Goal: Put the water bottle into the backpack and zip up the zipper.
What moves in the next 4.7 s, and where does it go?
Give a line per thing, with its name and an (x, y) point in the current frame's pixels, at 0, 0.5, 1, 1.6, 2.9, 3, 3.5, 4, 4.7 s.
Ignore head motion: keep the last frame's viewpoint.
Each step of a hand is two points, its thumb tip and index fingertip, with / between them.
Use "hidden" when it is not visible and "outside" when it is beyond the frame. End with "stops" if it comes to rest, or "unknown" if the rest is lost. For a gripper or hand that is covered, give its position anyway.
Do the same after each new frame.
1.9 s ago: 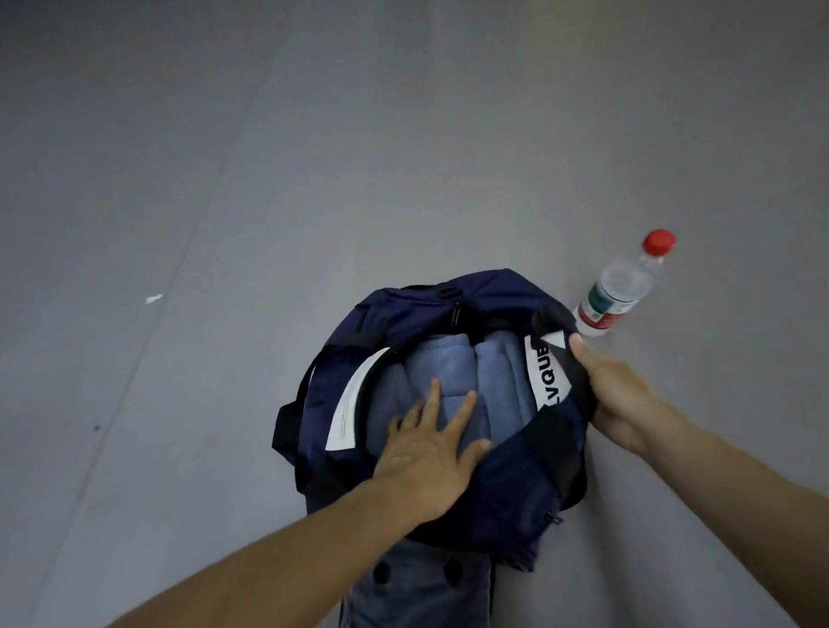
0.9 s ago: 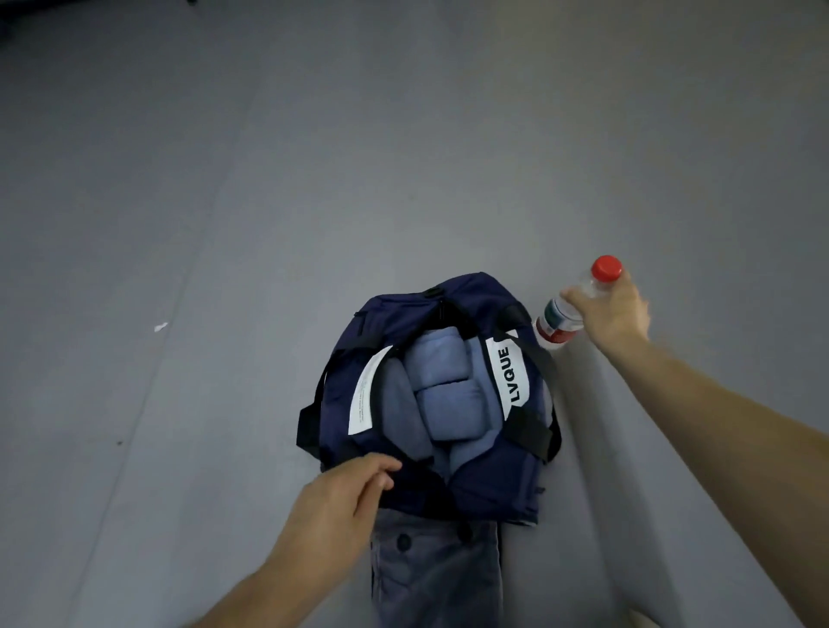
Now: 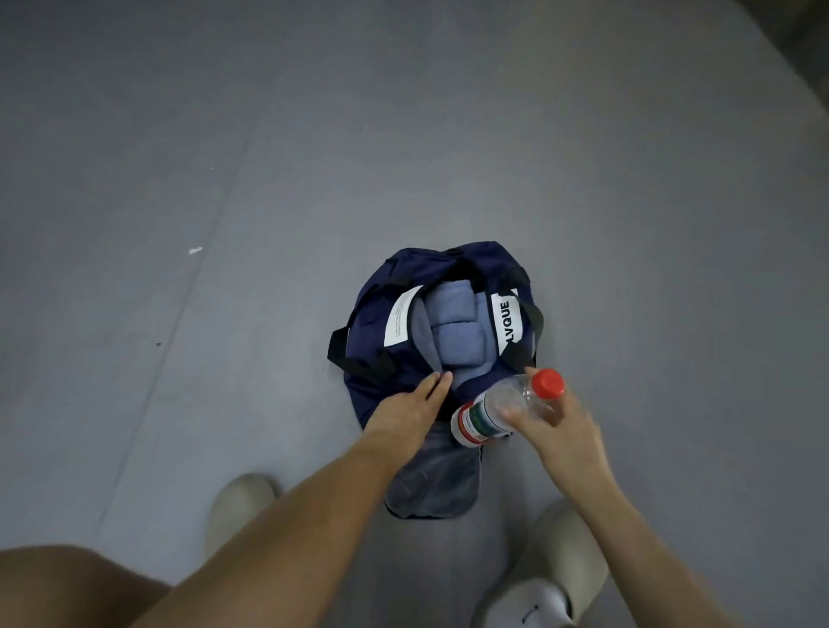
navy duffel bag: (440, 339) (442, 329) (443, 315) (439, 310) (439, 306) (438, 305) (433, 372) (436, 417) (432, 421)
clear water bottle with red cap: (503, 408) (462, 428) (425, 395) hidden hidden hidden hidden hidden hidden
left hand: (410, 417)/(445, 367) (443, 384)/(447, 371) (449, 348)/(446, 342) (427, 347)/(432, 335) (408, 376)/(416, 321) (404, 382)/(416, 325) (383, 557)/(408, 464) (438, 312)/(440, 267) (429, 306)/(438, 292)
right hand: (502, 411)/(521, 374) (457, 437)/(481, 403) (423, 396)/(437, 371) (415, 379)/(428, 374) (447, 383)/(452, 326) (452, 385)/(454, 330) (457, 498)/(439, 432) (470, 303)/(463, 266) (452, 322)/(446, 306)

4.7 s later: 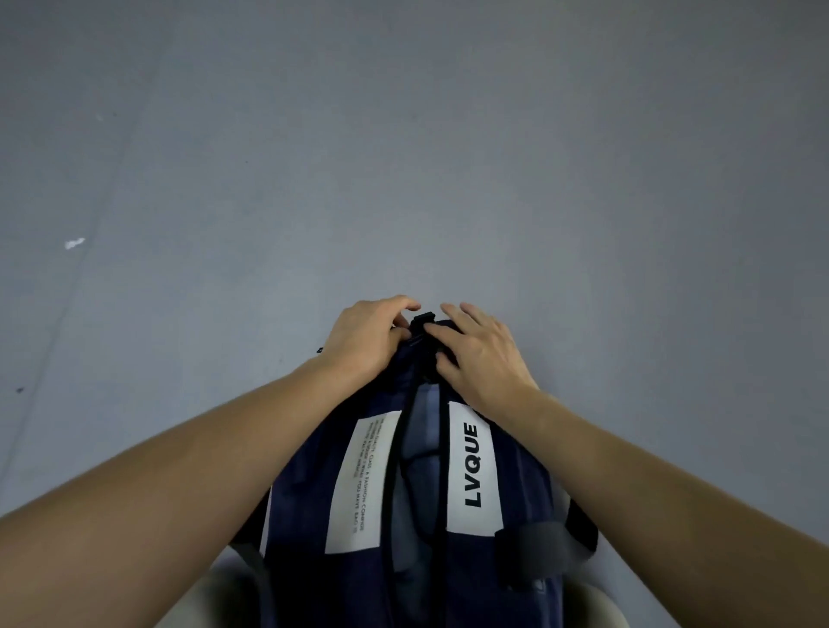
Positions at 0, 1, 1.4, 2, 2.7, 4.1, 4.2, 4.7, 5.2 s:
navy duffel bag: (417, 486) (409, 506) (408, 544) (416, 545) (408, 580) (415, 482) (415, 487) (426, 532) (425, 522)
left hand: (406, 328)/(420, 305) (375, 295)/(397, 299) (376, 429)/(421, 392) (391, 417)/(429, 410) outside/(355, 588) outside outside outside outside
right hand: (442, 353)/(431, 325) (422, 399)/(419, 397) (446, 462)/(437, 442) (452, 463)/(441, 450) outside outside outside outside outside

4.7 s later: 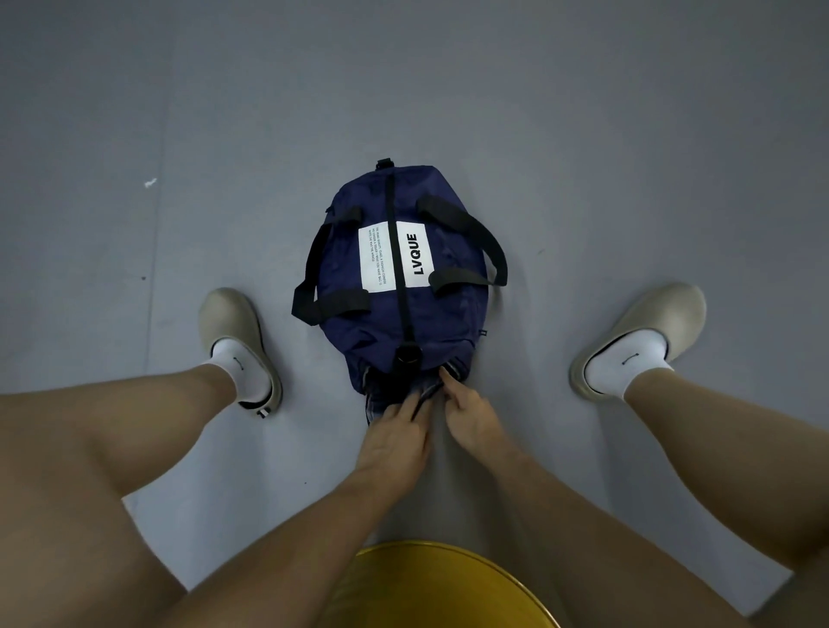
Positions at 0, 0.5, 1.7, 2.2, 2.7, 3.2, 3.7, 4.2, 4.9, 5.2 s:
navy duffel bag: (402, 272) (402, 271) (398, 272) (404, 270) (412, 268) (417, 265) (422, 263) (418, 262) (413, 273) (410, 278)
left hand: (427, 430)/(431, 389) (414, 425)/(430, 392) (410, 402)/(428, 379) (411, 413)/(432, 390) (437, 389)/(446, 377) (466, 361)/(490, 350) (484, 351)/(486, 352) (472, 346)/(472, 349) (448, 360)/(449, 359) (401, 384)/(401, 388)
right hand: (452, 401)/(442, 367) (462, 385)/(470, 386) (462, 382)/(450, 383) (463, 382)/(454, 381) (482, 384)/(471, 384) (491, 365)/(485, 374) (491, 370)/(481, 357) (470, 361)/(471, 353) (457, 371)/(459, 353) (470, 377)/(474, 367)

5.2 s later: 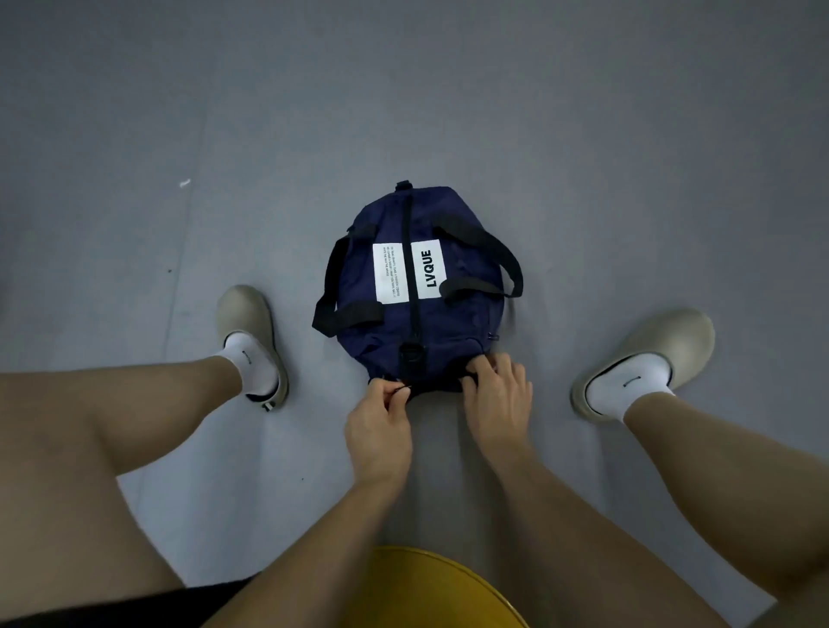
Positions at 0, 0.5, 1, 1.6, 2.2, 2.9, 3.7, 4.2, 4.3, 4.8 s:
navy duffel bag: (417, 285) (396, 284) (399, 288) (414, 293) (400, 291) (403, 290) (364, 303) stops
left hand: (400, 386)/(400, 390) (393, 390)/(394, 393) (355, 380)/(355, 390) (365, 401)/(366, 407) (414, 338)/(393, 294) (384, 395)/(403, 379) (283, 366)/(286, 366) (308, 368)/(303, 355) (307, 364)/(305, 356) (303, 362)/(302, 355)
right hand: (469, 386)/(474, 376) (426, 392)/(428, 379) (459, 385)/(454, 382) (455, 393)/(451, 383) (461, 350)/(455, 306) (457, 360)/(458, 356) (344, 393)/(346, 383) (325, 388)/(335, 371) (323, 385)/(331, 369) (364, 364)/(369, 368)

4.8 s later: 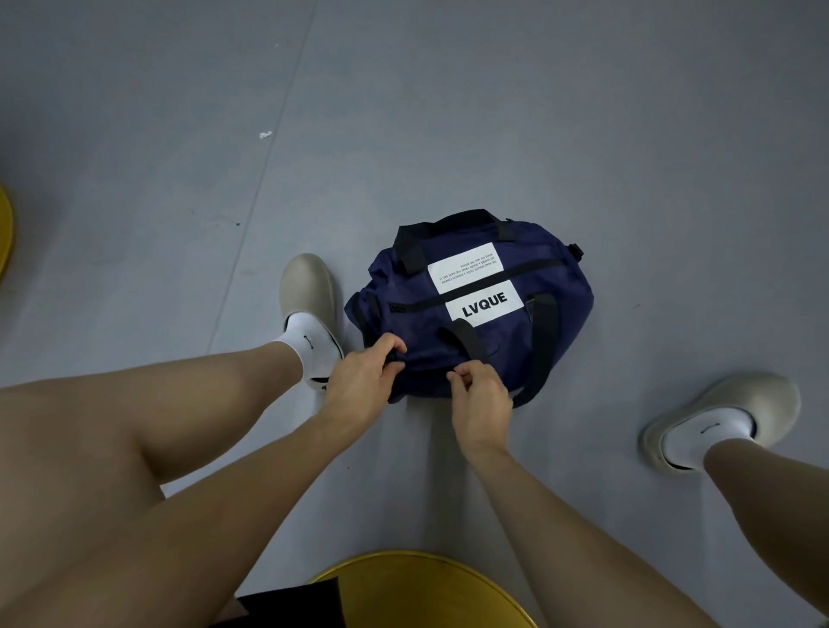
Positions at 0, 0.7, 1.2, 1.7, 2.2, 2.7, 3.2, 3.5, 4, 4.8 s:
navy duffel bag: (471, 306) (476, 306) (468, 307) (466, 291) (466, 249) (467, 250) (460, 250) stops
left hand: (399, 360)/(399, 352) (411, 367)/(415, 346) (465, 382)/(438, 335) (432, 304)/(423, 292) (427, 333)/(432, 317) (440, 295)/(438, 302) (435, 320)/(423, 313) (424, 316)/(421, 326) (427, 303)/(423, 316) (409, 307)/(401, 322)
right hand: (455, 371)/(458, 376) (504, 363)/(509, 374) (551, 275)/(543, 278) (573, 314)/(559, 302) (443, 337)/(440, 333) (491, 327)/(480, 315) (466, 339)/(473, 322) (453, 325)/(458, 307) (451, 331)/(455, 339) (532, 323)/(536, 333)

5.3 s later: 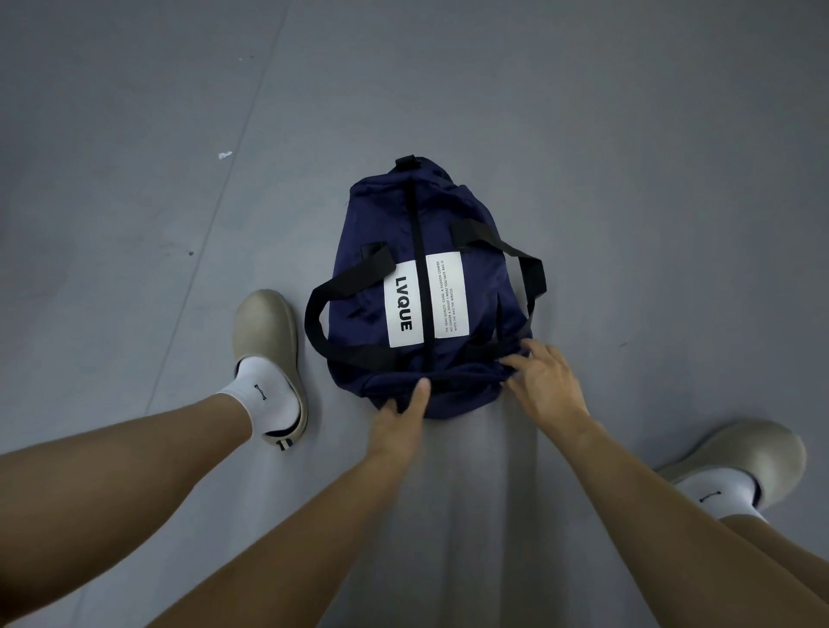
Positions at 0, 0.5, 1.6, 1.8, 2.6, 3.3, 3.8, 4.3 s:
navy duffel bag: (425, 291) (433, 292) (464, 293) (455, 299) (461, 293) (457, 295) stops
left hand: (421, 379)/(398, 398) (389, 369)/(396, 361) (329, 255)/(326, 253) (327, 285)/(309, 258) (349, 339)/(360, 314) (349, 343)/(359, 323) (345, 344)/(355, 327) (343, 343)/(356, 329)
right hand: (508, 382)/(504, 363) (461, 424)/(453, 420) (599, 258)/(632, 293) (583, 267)/(602, 303) (367, 361)/(378, 337) (375, 347)/(383, 351) (415, 347)/(423, 354) (462, 355)/(465, 364)

